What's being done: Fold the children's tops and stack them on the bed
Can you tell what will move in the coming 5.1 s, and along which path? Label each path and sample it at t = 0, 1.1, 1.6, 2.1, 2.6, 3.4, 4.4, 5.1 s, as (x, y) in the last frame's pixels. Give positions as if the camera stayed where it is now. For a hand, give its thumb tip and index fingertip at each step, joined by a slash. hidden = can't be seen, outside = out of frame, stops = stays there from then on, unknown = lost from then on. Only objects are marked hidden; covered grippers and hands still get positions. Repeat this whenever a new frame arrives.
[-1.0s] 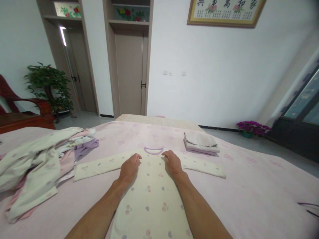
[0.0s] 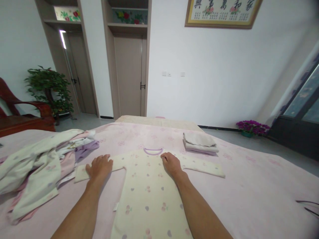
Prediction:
cream patterned top with purple collar: (151, 186) (151, 187) (151, 188) (150, 189) (154, 193) (162, 193) (160, 194) (161, 175)
left hand: (109, 160)/(109, 157) (126, 157)/(127, 158) (132, 167)/(130, 169) (140, 156)/(139, 160) (127, 202)/(119, 207) (132, 210)/(137, 197) unknown
right hand: (165, 158)/(162, 157) (165, 158)/(162, 158) (158, 158)/(156, 157) (147, 164)/(142, 156) (164, 153)/(164, 153) (174, 151)/(174, 147) (152, 171)/(150, 176) (144, 201)/(138, 200)

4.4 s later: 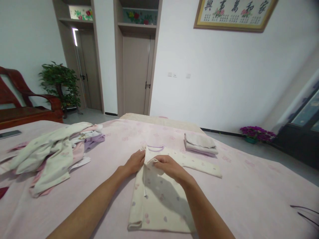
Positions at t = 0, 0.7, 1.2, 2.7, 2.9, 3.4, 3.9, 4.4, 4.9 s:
cream patterned top with purple collar: (159, 185) (161, 170) (160, 170) (160, 173) (160, 173) (160, 173) (160, 173) (158, 183) (157, 184)
right hand: (153, 163)/(152, 168) (145, 189)/(139, 188) (144, 190)/(137, 190) (140, 201)/(140, 199) (141, 203)/(140, 200) (140, 204)/(139, 200) (140, 203)/(139, 200) (148, 171)/(149, 160) (146, 175)/(149, 162)

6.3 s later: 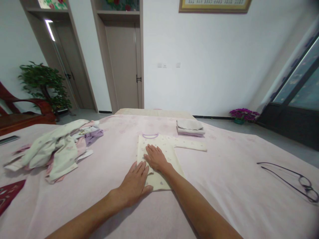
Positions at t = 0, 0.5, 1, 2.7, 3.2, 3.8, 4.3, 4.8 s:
cream patterned top with purple collar: (157, 163) (157, 164) (159, 162) (157, 163) (154, 163) (154, 164) (153, 156) (153, 155)
left hand: (151, 183)/(150, 169) (150, 167)/(152, 158) (150, 168)/(152, 158) unknown
right hand: (145, 155)/(146, 148) (154, 145)/(149, 146) (183, 141)/(181, 136) (176, 159)/(175, 150) (168, 163)/(164, 154) (166, 160)/(165, 161) (166, 139)/(165, 137) unknown

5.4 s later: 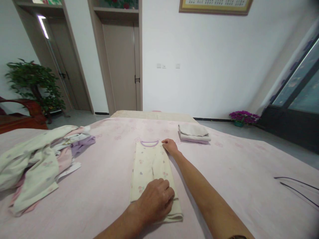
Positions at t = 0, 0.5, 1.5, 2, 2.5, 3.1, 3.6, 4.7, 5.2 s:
cream patterned top with purple collar: (153, 171) (153, 171) (151, 175) (153, 176) stops
left hand: (170, 200)/(170, 200) (172, 208)/(171, 201) (172, 209)/(171, 203) (152, 187)/(156, 186) (148, 183)/(149, 170) stops
right hand: (164, 146)/(163, 143) (161, 148)/(160, 144) (153, 165)/(154, 155) stops

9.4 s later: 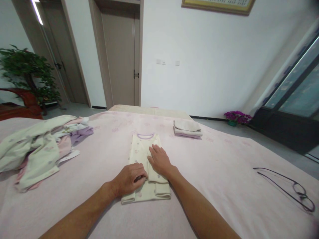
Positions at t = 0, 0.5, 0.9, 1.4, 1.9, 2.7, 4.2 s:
left hand: (145, 177)/(147, 180) (145, 181)/(151, 176) (146, 179)/(148, 180) (147, 181)/(148, 182) (147, 181)/(148, 181) (148, 178)/(148, 180) (139, 163)/(142, 163)
right hand: (149, 157)/(150, 148) (149, 157)/(150, 148) (149, 157)/(150, 148) (151, 155)/(150, 148) (163, 147)/(160, 142) (156, 152)/(155, 145) (155, 153)/(155, 146)

